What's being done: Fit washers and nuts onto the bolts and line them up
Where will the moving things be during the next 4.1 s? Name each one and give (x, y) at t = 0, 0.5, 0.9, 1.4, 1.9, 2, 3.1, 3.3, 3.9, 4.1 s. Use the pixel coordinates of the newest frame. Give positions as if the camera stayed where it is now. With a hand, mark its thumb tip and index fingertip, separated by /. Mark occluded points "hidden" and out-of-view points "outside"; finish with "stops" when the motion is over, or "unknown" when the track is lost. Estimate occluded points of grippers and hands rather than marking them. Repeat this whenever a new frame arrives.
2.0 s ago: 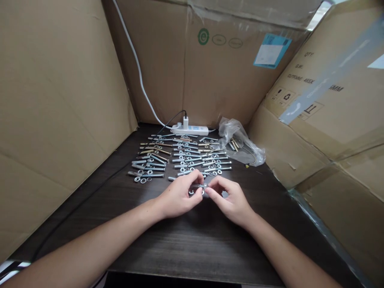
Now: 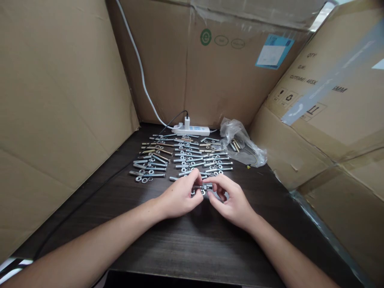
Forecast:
silver bolt with washers: (203, 187) (204, 186) (204, 186) (204, 190) (205, 193) (204, 192) (205, 176) (202, 171) (242, 146) (240, 144)
left hand: (201, 192)/(201, 188) (200, 191)/(201, 187) (201, 192)/(201, 187) (202, 196)/(204, 192) (202, 199)/(204, 195) (202, 198)/(204, 195) (201, 184)/(197, 191) (198, 179)/(194, 186) (195, 181)/(195, 188) (194, 180)/(194, 187)
right hand: (209, 194)/(204, 185) (209, 191)/(206, 183) (212, 185)/(217, 204) (206, 196)/(206, 196) (207, 196)/(208, 198) (207, 194)/(210, 201) (208, 178)/(209, 186) (198, 175)/(200, 182) (241, 149)/(242, 153) (241, 146)/(241, 149)

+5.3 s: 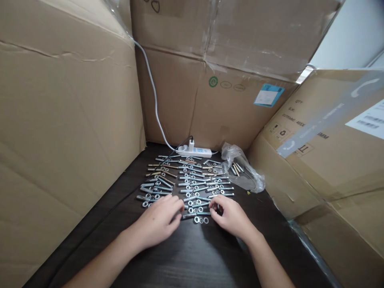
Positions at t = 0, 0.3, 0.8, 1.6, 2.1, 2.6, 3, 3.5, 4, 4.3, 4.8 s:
long silver bolt: (199, 214) (206, 211) (227, 189) (217, 192) (215, 200) (208, 187) (195, 182) (207, 196) (216, 202) (215, 202) (203, 198)
flat silver washer: (206, 220) (206, 220) (206, 220) (206, 220) (206, 220) (206, 220) (206, 219) (206, 213) (208, 200) (206, 200) hidden
left hand: (178, 213)/(180, 216) (185, 216)/(185, 219) (196, 183)/(195, 184) (202, 198)/(202, 196) (209, 205)/(211, 205) (197, 184)/(195, 185) (190, 176)/(190, 177) (203, 190)/(202, 195) (212, 203)/(210, 209) (209, 199)/(208, 201) (202, 190)/(200, 194)
right hand: (215, 210)/(211, 210) (216, 215)/(211, 214) (226, 193)/(222, 195) (223, 190)/(217, 195) (215, 195)/(207, 202) (213, 201)/(208, 201) (210, 221)/(205, 217) (209, 215)/(209, 216) (214, 203)/(206, 199) (212, 206)/(204, 194) (208, 223)/(203, 221)

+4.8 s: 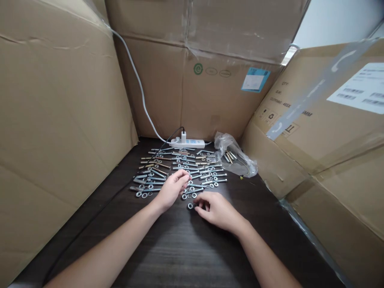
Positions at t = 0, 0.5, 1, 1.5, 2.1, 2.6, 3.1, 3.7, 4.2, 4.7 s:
long silver bolt: (187, 178) (196, 189) (194, 185) (189, 183) (192, 184) (198, 189) (199, 189) (198, 189) (197, 191) (198, 174)
thin split lock washer: (196, 206) (200, 188) (197, 185) hidden hidden hidden hidden hidden hidden hidden
silver hex nut: (190, 206) (190, 206) (190, 206) (190, 206) (198, 194) (202, 188) (203, 187) (200, 188) (198, 190) (200, 173)
left hand: (191, 176)/(190, 181) (198, 188)/(198, 192) (195, 181)/(197, 187) (192, 178)/(194, 183) (194, 182)/(195, 187) (198, 188)/(198, 193) (200, 190)/(199, 195) (199, 187)/(199, 192) (197, 188)/(197, 194) (207, 148)/(208, 153)
right hand: (199, 208)/(195, 206) (203, 192)/(200, 194) (203, 191)/(197, 183) (196, 204)/(191, 201) (200, 202)/(198, 196) (205, 194)/(203, 187) (205, 193)/(203, 187) (205, 194)/(198, 186) (202, 194)/(198, 188) (208, 145)/(214, 160)

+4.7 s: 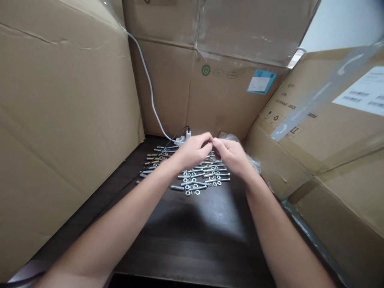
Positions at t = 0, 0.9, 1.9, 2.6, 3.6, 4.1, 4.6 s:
long silver bolt: (202, 170) (207, 141) (207, 144) (206, 142) (210, 135) (205, 163) (211, 180)
silver hex nut: (204, 169) (209, 139) (209, 142) (208, 140) (209, 132) (210, 157) (212, 179)
left hand: (212, 145)/(212, 150) (207, 141)/(206, 146) (207, 145)/(204, 149) (206, 141)/(206, 145) (212, 133)/(210, 134) (207, 150)/(209, 156) (220, 183)/(216, 187)
right hand: (213, 142)/(218, 157) (210, 135)/(214, 147) (207, 146)/(210, 148) (211, 145)/(207, 143) (216, 128)/(213, 142) (203, 168)/(206, 168) (199, 181)/(201, 181)

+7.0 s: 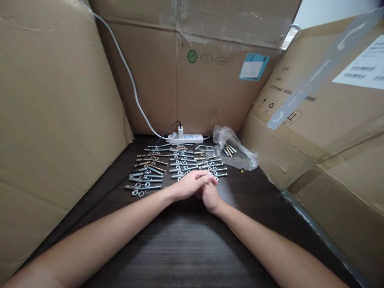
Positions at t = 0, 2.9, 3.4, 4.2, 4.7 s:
left hand: (214, 178)/(217, 187) (217, 183)/(214, 175) (216, 179)/(216, 177) (213, 183)/(216, 181) (212, 176)/(212, 175)

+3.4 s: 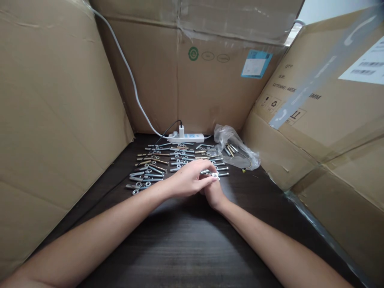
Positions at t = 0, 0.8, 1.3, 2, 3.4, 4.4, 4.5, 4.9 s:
long silver bolt: (214, 175) (213, 177) (209, 175) (204, 169) (222, 155) (232, 148) (232, 148) hidden
left hand: (217, 179)/(217, 176) (215, 182)/(218, 180) (213, 176)/(213, 175) (207, 164)/(204, 167) (195, 163)/(197, 162) (173, 181)/(176, 184) (173, 182)/(176, 184) (173, 184)/(175, 188)
right hand: (198, 177)/(201, 185) (193, 180)/(199, 188) (196, 176)/(197, 181) (202, 170)/(205, 182) (224, 155)/(219, 163) (234, 148)/(235, 149) (235, 149)/(235, 149) (215, 169)/(213, 170)

